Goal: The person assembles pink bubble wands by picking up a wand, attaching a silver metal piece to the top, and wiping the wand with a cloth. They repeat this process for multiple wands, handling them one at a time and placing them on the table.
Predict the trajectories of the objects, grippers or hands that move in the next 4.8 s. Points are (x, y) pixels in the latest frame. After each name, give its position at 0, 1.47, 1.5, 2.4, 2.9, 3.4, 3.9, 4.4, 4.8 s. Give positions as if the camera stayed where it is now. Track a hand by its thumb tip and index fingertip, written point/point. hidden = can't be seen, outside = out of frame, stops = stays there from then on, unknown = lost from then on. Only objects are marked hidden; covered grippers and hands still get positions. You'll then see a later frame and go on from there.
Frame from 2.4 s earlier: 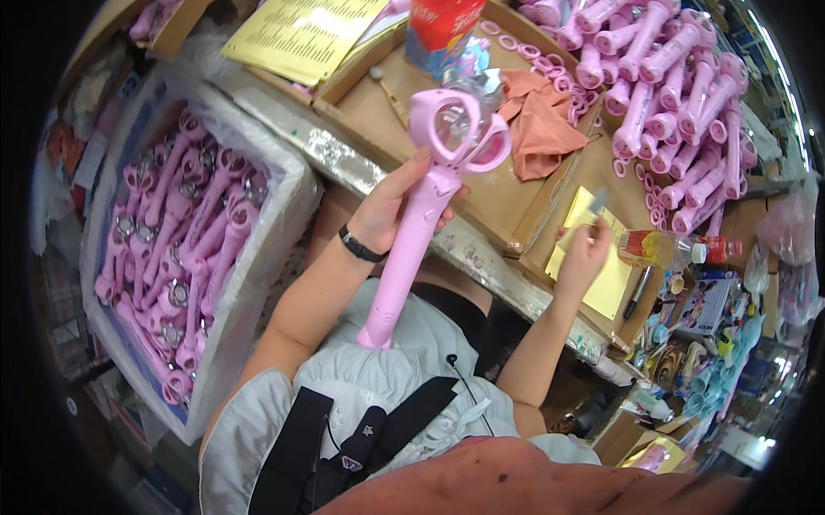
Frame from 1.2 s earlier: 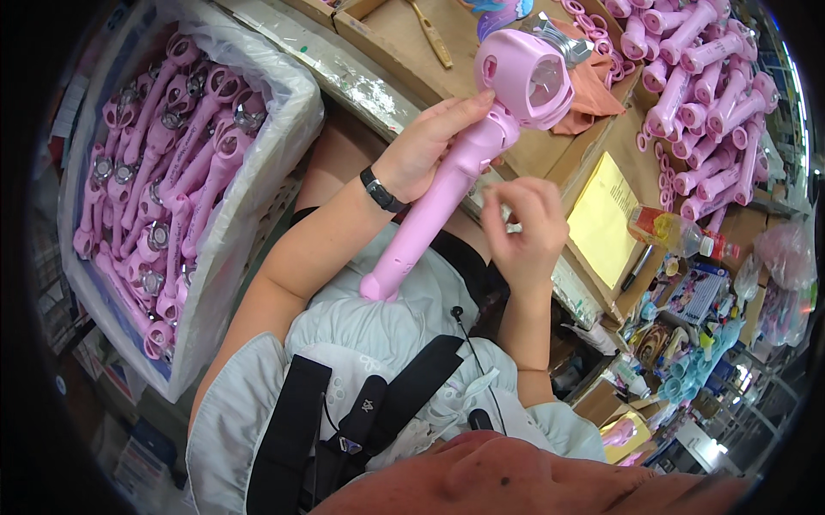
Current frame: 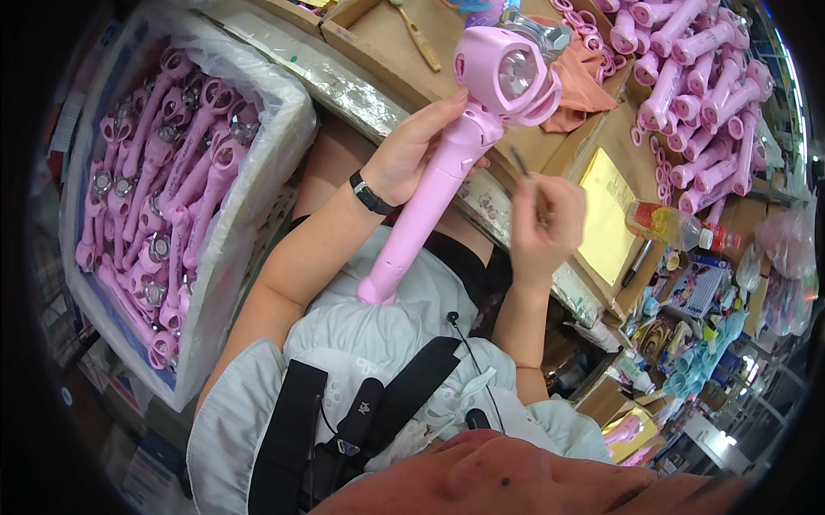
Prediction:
pink wand with silver crown: (462, 147) (446, 149) (446, 149) (443, 146) stops
small metal blade: (522, 166) (469, 165) (469, 164) (480, 160) (474, 160) (470, 160) (489, 160) (476, 155) (475, 154)
left hand: (452, 87)/(487, 100) (434, 76)/(481, 101) (434, 76)/(481, 102) (427, 74)/(470, 88) stops
right hand: (522, 183)/(530, 179) (493, 170)/(502, 165) (491, 170)/(499, 165) (469, 170)/(481, 167) (463, 169)/(477, 167) (459, 169)/(472, 167) (504, 169)/(507, 158) (490, 161)/(490, 153) (489, 160)/(489, 154)

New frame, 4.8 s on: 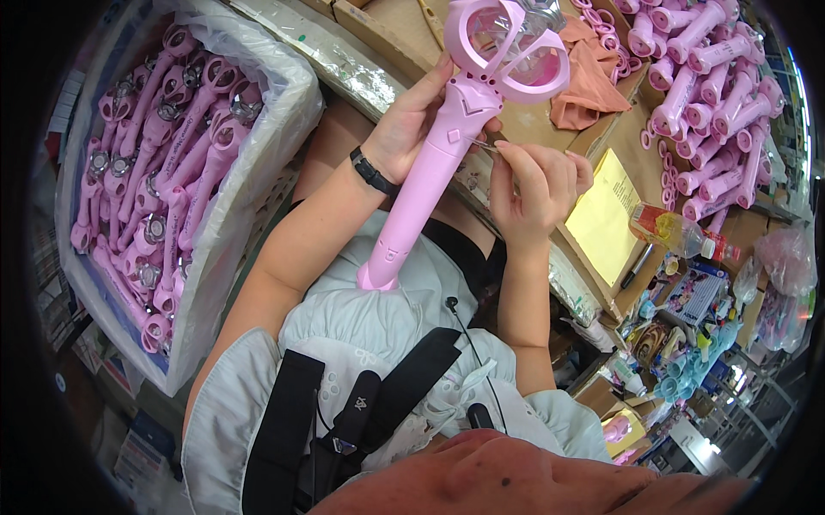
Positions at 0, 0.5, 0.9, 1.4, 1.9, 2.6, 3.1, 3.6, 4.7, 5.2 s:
pink wand with silver crown: (451, 134) (453, 134) (459, 138) (460, 138) (467, 130) (375, 102) (398, 97) (323, 80) (371, 112) (388, 129)
small metal blade: (487, 147) (497, 143) (481, 150) (489, 147) (590, 222) stops
left hand: (438, 57)/(488, 82) (442, 58)/(486, 84) (453, 61)/(492, 77) (455, 64)/(492, 80) (451, 67)/(497, 92) (285, 64)/(413, 96) (415, 116)/(424, 104) (319, 45)/(330, 42) (294, 64)/(382, 51) (319, 82)/(398, 68)
right hand: (501, 154)/(503, 147) (506, 151)/(509, 144) (499, 164)/(497, 155) (506, 165)/(509, 157) (533, 193)/(555, 162) (387, 299)/(376, 263) (386, 274)/(383, 242) (389, 272)/(418, 203) (393, 273)/(389, 228) (410, 271)/(415, 228)

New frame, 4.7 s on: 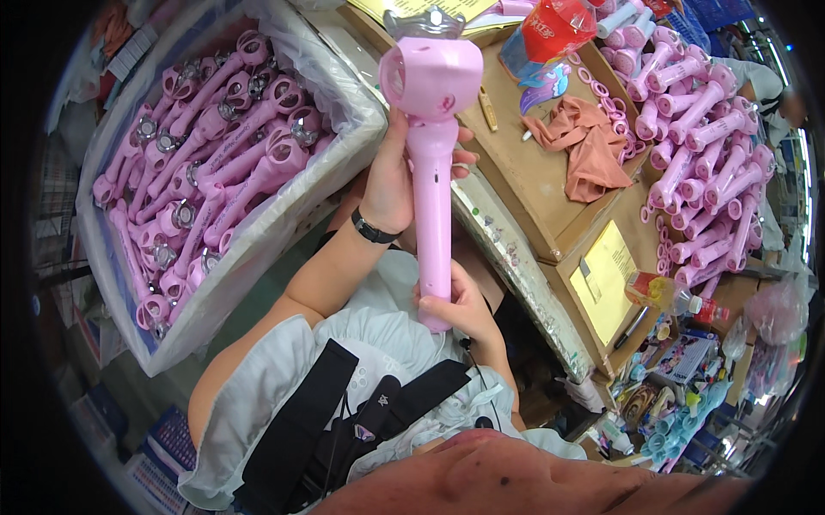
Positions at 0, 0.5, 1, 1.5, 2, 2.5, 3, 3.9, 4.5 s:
pink wand with silver crown: (432, 161) (440, 178) (429, 167) (450, 207) (466, 208) (462, 215) (449, 198) (449, 210) (451, 217)
salmon wiping cloth: (585, 147) (585, 147) (585, 147) (553, 173) (573, 188) (527, 132) (558, 202) (564, 202) (569, 210)
left hand: (388, 106)/(450, 114) (409, 126)/(458, 131) (445, 164)/(456, 139) (477, 165)/(491, 180) (481, 164)/(497, 193) (476, 171)/(491, 193) (452, 145)/(489, 179) (452, 150)/(497, 192) (463, 158)/(495, 201)
right hand: (420, 301)/(420, 264) (432, 305)/(440, 270) (558, 190)/(566, 179) (524, 203)/(530, 194) (554, 186)/(549, 181) (543, 147)/(526, 135) (587, 214)/(575, 202) (543, 194)/(547, 186) (483, 232)/(494, 218)

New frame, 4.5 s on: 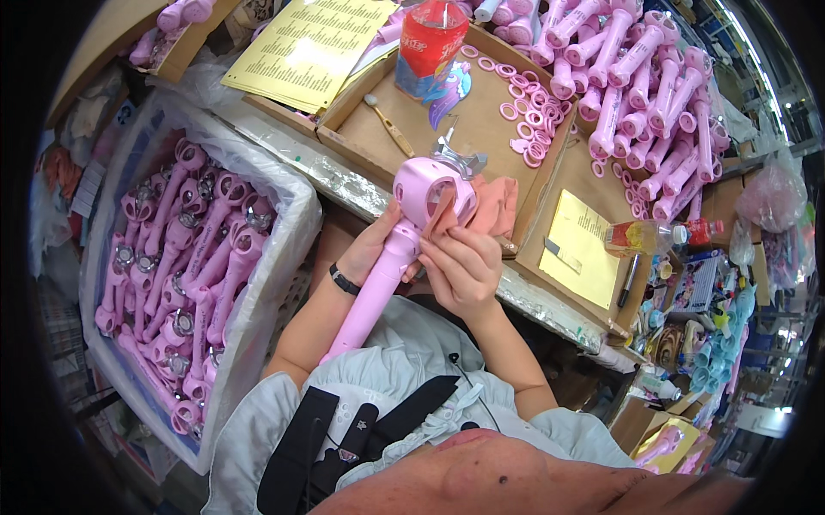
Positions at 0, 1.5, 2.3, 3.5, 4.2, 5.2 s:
pink wand with silver crown: (396, 252) (409, 257) (393, 253) (365, 197) (381, 218) (388, 224)
salmon wiping cloth: (487, 209) (490, 203) (491, 201) (472, 188) stops
left hand: (387, 197)/(432, 222) (434, 257)/(403, 186) (406, 262)/(408, 194) (313, 197)/(362, 157) (302, 214)/(376, 157) (352, 179)/(322, 138)
right hand: (426, 257)/(427, 242) (422, 244)/(406, 222) (473, 214)/(473, 194) (373, 306)/(386, 261) (403, 305)/(416, 269) (419, 334)/(408, 306)

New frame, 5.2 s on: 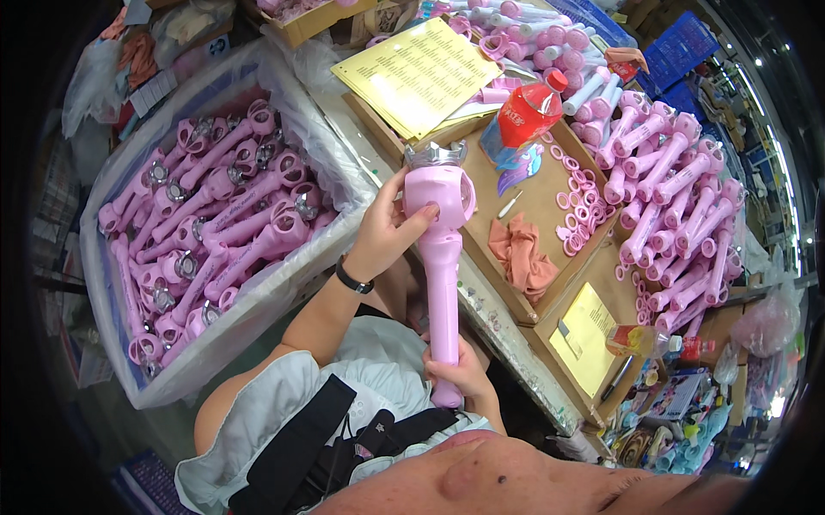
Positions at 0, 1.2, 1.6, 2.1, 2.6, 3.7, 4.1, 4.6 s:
pink wand with silver crown: (441, 260) (432, 251) (410, 247) (389, 249) (385, 249) (411, 254) stops
small white pointed tool: (508, 206) (508, 206) (508, 206) (508, 206) (512, 194) (460, 249) (456, 282) (453, 290)
left hand: (431, 210)/(412, 163) (422, 214)/(395, 178) (356, 203)/(426, 188) (314, 190)/(388, 177) (314, 194)/(391, 178) (371, 216)/(382, 178) (361, 206)/(381, 179) (363, 222)/(381, 184)
right hand: (427, 367)/(424, 339) (431, 336)/(453, 303) (404, 341)/(424, 299) (430, 311)/(428, 294) (509, 213)/(510, 209) (449, 253)/(468, 243) (444, 284)/(466, 277) (439, 285)/(457, 277)

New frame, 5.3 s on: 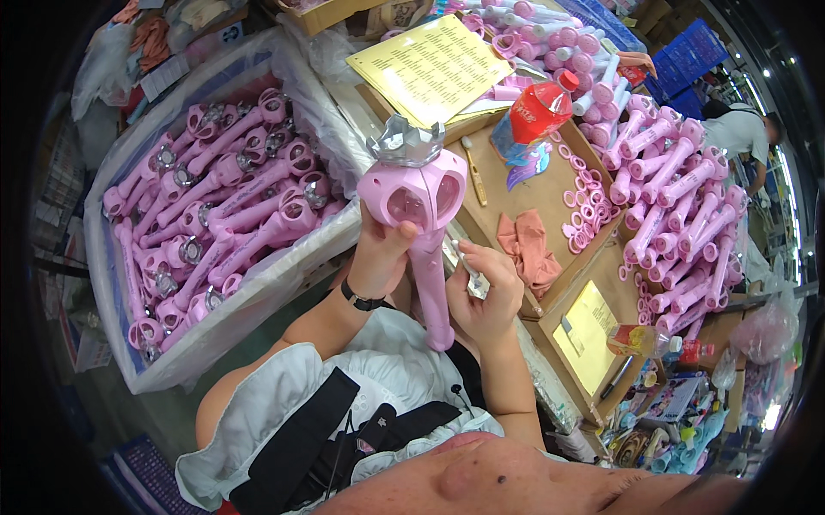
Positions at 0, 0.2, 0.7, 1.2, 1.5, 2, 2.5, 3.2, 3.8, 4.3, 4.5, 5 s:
pink wand with silver crown: (423, 239) (417, 227) (462, 245) (459, 244) (415, 236) (449, 232) (449, 262) (452, 278) (445, 283) (440, 293) (407, 219) (439, 209)
small white pointed tool: (470, 272) (468, 254) (463, 262) (459, 269) (457, 273) (465, 277) hidden hidden hidden hidden (452, 312) (451, 315)
left hand: (408, 225)/(389, 175) (434, 242)/(382, 170) (465, 295)/(447, 204) (457, 275)/(457, 204) (432, 193)/(438, 176) (458, 273)/(434, 187) (457, 311)/(446, 217) (442, 346)/(440, 234) (427, 348)/(436, 244) (414, 336)/(451, 243) (343, 170)/(421, 145) (427, 221)/(467, 207)
right hand: (459, 266)/(471, 254) (470, 264)/(470, 245) (455, 294)/(461, 286) (457, 300)/(448, 306) (455, 285)/(460, 278) (462, 288)/(456, 290) (471, 301)/(466, 301) (474, 309)/(470, 300) (456, 308)/(448, 305) (441, 325)/(439, 336) (411, 326)/(442, 309) (413, 316)/(446, 313)

